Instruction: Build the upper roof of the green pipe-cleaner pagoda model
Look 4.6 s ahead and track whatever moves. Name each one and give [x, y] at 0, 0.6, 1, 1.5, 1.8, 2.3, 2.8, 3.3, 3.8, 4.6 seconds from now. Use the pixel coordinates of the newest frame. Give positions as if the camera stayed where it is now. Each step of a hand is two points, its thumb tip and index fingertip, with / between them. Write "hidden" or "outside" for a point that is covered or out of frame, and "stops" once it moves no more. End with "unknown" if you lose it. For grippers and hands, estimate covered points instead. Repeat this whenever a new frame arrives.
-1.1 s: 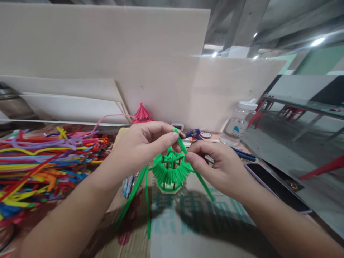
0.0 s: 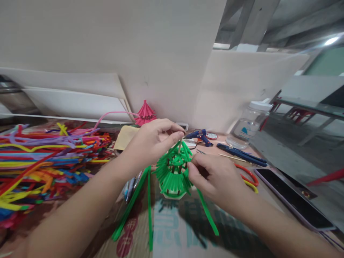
green pipe cleaner: [198, 186] [193, 185] [193, 183] [182, 174] [177, 173] [176, 173] [181, 176] [177, 171] stops
green pipe-cleaner pagoda: [174, 172] [175, 171] [175, 171] [176, 170] [173, 169] [173, 169] [173, 169] [175, 168] [175, 168] [197, 184]
left hand: [183, 133]/[184, 136] [183, 133]/[183, 135] [183, 133]/[183, 134] [182, 133]/[183, 134] [182, 133]/[183, 133] [182, 132]/[182, 133] [183, 133]/[182, 134] [178, 129]/[177, 119] [168, 174]/[168, 139] [200, 180]/[196, 144]
right hand: [190, 165]/[202, 178] [187, 164]/[198, 176] [186, 163]/[197, 176] [187, 167]/[200, 180] [178, 178]/[181, 180] [179, 170]/[177, 177] [182, 171]/[182, 179] [195, 162]/[195, 164] [193, 185]/[189, 163] [201, 192]/[196, 195]

